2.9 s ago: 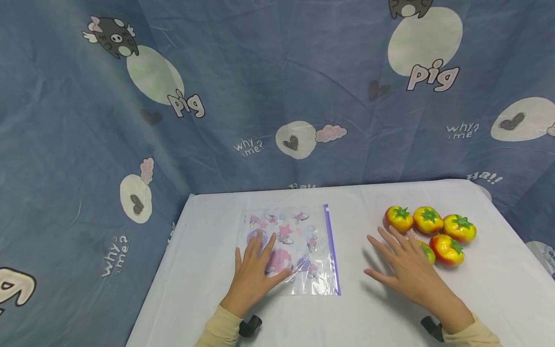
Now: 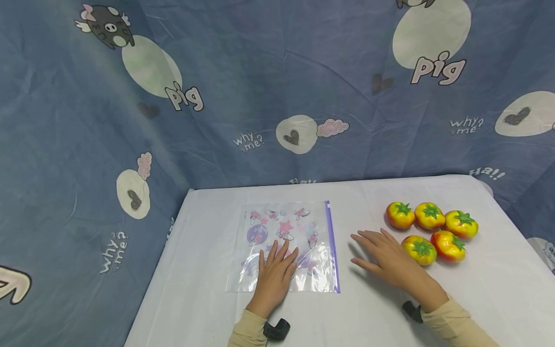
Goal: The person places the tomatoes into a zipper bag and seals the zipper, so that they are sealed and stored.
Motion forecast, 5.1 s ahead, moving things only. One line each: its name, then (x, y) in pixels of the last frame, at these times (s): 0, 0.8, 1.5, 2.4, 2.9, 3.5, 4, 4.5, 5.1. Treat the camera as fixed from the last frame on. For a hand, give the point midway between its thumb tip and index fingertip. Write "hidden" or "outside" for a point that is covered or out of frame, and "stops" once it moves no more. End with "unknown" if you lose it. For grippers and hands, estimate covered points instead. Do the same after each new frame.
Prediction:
left hand: (289, 256) (285, 255) (280, 251) (274, 250) stops

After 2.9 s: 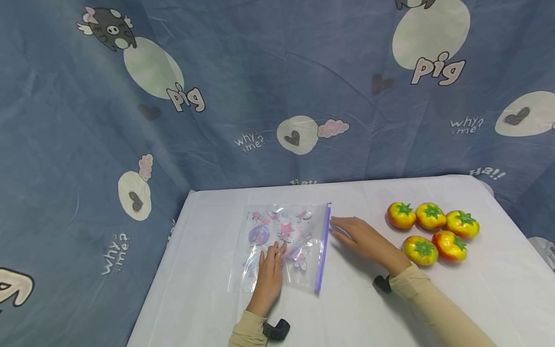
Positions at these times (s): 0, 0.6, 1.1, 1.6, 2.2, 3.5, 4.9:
right hand: (323, 227) (317, 222) (310, 219) (309, 217) (307, 219) (308, 223) (311, 212)

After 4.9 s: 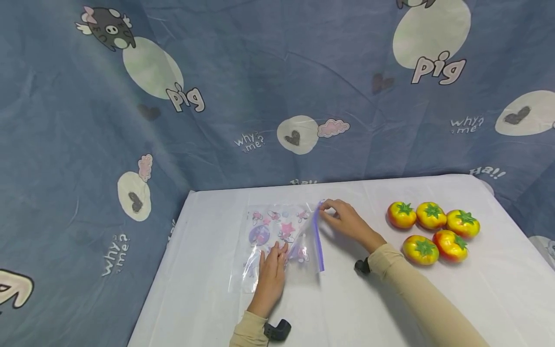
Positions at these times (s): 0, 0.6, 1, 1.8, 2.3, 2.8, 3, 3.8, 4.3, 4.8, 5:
left hand: (278, 253) (277, 248) (277, 248) (278, 255) (276, 259) (277, 255) (280, 251) (320, 251) (315, 258) (307, 248) (306, 245)
right hand: (311, 212) (309, 214) (311, 220) (315, 227) stops

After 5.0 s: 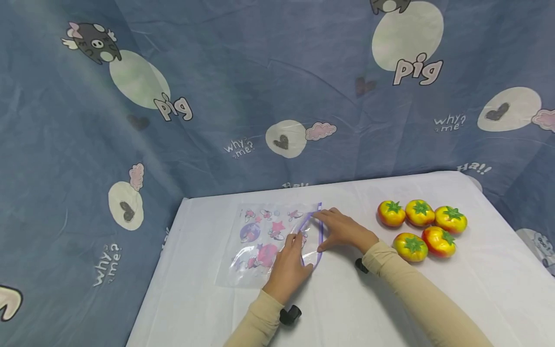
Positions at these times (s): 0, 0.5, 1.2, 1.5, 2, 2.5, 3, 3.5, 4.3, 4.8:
yellow-red tomato: (390, 214) (390, 214) (390, 214) (390, 214) (390, 214) (390, 214) (391, 213) (388, 212) (383, 210) (369, 212)
left hand: (297, 247) (295, 241) (291, 244) stops
right hand: (307, 231) (306, 231) (305, 234) (310, 228) (341, 212) (372, 202) (383, 205) (377, 210) (373, 209) (359, 211)

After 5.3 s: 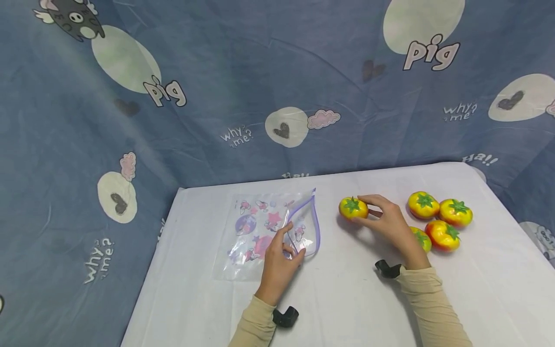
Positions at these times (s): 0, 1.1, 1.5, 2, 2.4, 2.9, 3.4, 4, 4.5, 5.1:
yellow-red tomato: (353, 209) (322, 221) (316, 222) (308, 225) (307, 224) (301, 225) (295, 224) (289, 223) (286, 222) (283, 222)
right hand: (346, 207) (319, 220) (311, 222) (302, 224) (304, 223) (300, 224) (293, 223) (288, 222) stops

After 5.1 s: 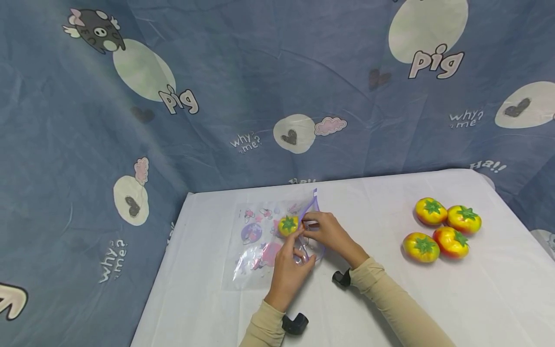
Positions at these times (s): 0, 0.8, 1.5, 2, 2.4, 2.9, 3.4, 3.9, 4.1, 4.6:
yellow-red tomato: (421, 248) (421, 248) (421, 248) (421, 248) (421, 248) (421, 248) (421, 248) (421, 244) (419, 244) (401, 240)
right hand: (291, 228) (295, 226) (309, 228) (331, 231) (349, 228) (377, 229) (395, 237) (403, 245) (401, 243) (388, 238)

